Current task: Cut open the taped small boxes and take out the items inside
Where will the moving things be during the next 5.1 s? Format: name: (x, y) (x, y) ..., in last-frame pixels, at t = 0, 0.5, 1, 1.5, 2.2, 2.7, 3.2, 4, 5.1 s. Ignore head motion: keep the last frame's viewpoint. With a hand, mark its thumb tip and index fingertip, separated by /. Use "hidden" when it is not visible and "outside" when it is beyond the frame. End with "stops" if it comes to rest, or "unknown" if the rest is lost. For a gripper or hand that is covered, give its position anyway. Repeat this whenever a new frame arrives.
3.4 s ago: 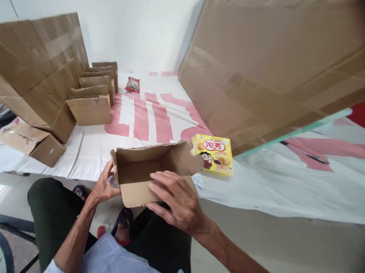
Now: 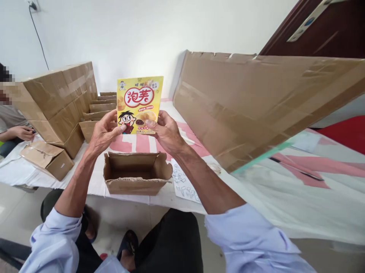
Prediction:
open cardboard box with torn flaps: (137, 174) (137, 174) (140, 172) (114, 159) (102, 139) (106, 131) (110, 122) (115, 118) (115, 118)
yellow snack box: (139, 105) (126, 123) (103, 136) (100, 133) hidden hidden hidden hidden hidden
open empty cardboard box: (92, 127) (92, 127) (92, 127) (92, 127) (92, 127) (104, 112) (108, 108) (123, 105) (123, 105)
left hand: (126, 130)/(124, 111) (117, 140)/(112, 127) (104, 143)/(99, 141) (90, 165)/(87, 165) (105, 150)/(101, 156) (107, 143)/(104, 149) (113, 134)/(109, 137) (145, 162)/(148, 158) (145, 166)/(149, 162)
right hand: (145, 122)/(148, 115) (142, 140)/(144, 130) (160, 160)/(155, 159) (138, 139)/(140, 144) (140, 176)/(137, 170) (142, 179)/(139, 176) (142, 178)/(139, 176) (145, 171)/(142, 173) (168, 165)/(166, 163)

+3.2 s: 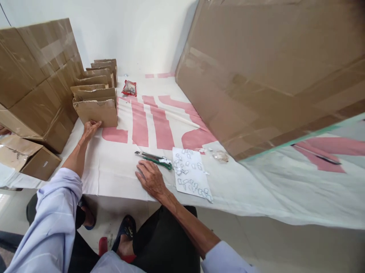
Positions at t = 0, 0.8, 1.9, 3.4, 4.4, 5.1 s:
open cardboard box with torn flaps: (97, 108) (109, 104) stops
green utility knife: (154, 159) (157, 155) (154, 156) (155, 154) (154, 151) (153, 149)
open empty cardboard box: (90, 89) (108, 83) (108, 83) (108, 83) hidden hidden
left hand: (102, 123)/(98, 126) (141, 153)/(144, 148) (141, 157)/(145, 153) (141, 155)/(143, 150) (140, 153)/(140, 148) (139, 152)/(139, 148)
right hand: (137, 171)/(135, 169) (141, 164)/(137, 166) (167, 155)/(164, 153) (198, 152)/(196, 157) (200, 167)/(199, 167) (189, 165)/(183, 167)

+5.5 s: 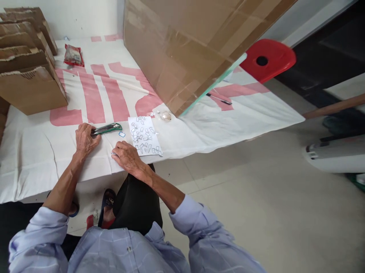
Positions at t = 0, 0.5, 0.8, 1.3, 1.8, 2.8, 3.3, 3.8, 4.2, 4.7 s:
blue-bordered white sticker: (122, 134) (122, 134) (122, 134) (122, 134) (122, 134) (122, 134) (140, 135) (159, 135) (155, 140) (153, 139)
right hand: (112, 155)/(113, 157) (137, 139)/(136, 143) (124, 150)/(121, 150) (112, 154)/(113, 157) (144, 133)/(143, 136) (139, 129)/(135, 132) (120, 133)/(118, 135) (160, 132)/(160, 136) (155, 137)/(156, 140) (153, 138)/(152, 141)

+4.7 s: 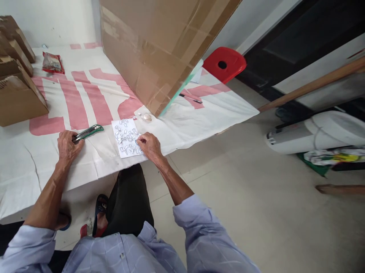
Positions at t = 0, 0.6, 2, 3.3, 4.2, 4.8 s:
green utility knife: (88, 133) (87, 133) (97, 153) (100, 153) (99, 148) (91, 159)
small taped cardboard box: hidden hidden outside outside outside (38, 186)
blue-bordered white sticker: (137, 142) (137, 142) (135, 151) stops
left hand: (80, 140)/(78, 138) (81, 141)/(78, 137) (59, 180)/(51, 172) outside outside outside
right hand: (138, 141)/(137, 143) (139, 139)/(139, 145) (106, 159)/(104, 153) (106, 158)/(106, 151) (106, 154)/(106, 149) (80, 179)/(77, 169)

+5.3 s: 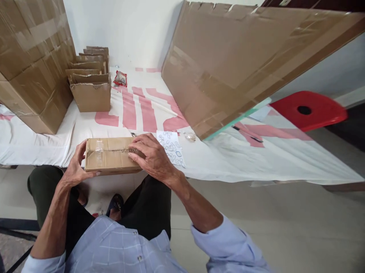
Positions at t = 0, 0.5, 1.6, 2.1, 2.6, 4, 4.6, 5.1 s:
small taped cardboard box: (114, 155) (122, 157) (134, 153) (141, 149) (141, 150) (130, 149) (117, 150) (116, 149)
small white label sticker: hidden hidden (111, 159) (129, 156) (133, 150) (209, 120) (185, 138) hidden
left hand: (100, 173)/(89, 140) (109, 177)/(98, 142) (132, 185)/(116, 137) (150, 176)/(130, 132) (154, 171)/(137, 131) (113, 166)/(101, 133) (109, 169)/(98, 136) (108, 166)/(96, 137)
right hand: (131, 151)/(127, 151) (121, 160)/(122, 160) (143, 167)/(140, 145) (140, 145)/(133, 146) (140, 143)/(136, 144) (199, 118)/(199, 122) (179, 140)/(178, 141) (176, 136)/(176, 138)

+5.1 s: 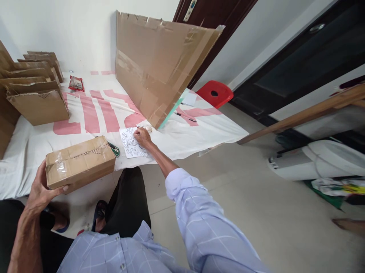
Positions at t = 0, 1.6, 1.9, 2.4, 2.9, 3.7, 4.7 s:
green utility knife: (114, 149) hidden hidden (105, 150) (105, 151) (112, 149) (108, 155)
small taped cardboard box: (80, 162) (80, 166) (80, 166) (68, 167) (67, 167) (80, 167) (79, 168)
left hand: (72, 184)/(52, 155) (67, 187)/(49, 158) (71, 187)/(52, 159) (50, 190)/(34, 163) (52, 191)/(33, 164) (65, 187)/(50, 158) (65, 189)/(50, 159)
right hand: (136, 135)/(136, 137) (108, 147)/(104, 151) (95, 148)/(90, 152) (97, 155)/(95, 157) (97, 157)/(95, 158) (105, 149)/(104, 154) (100, 155)/(100, 161)

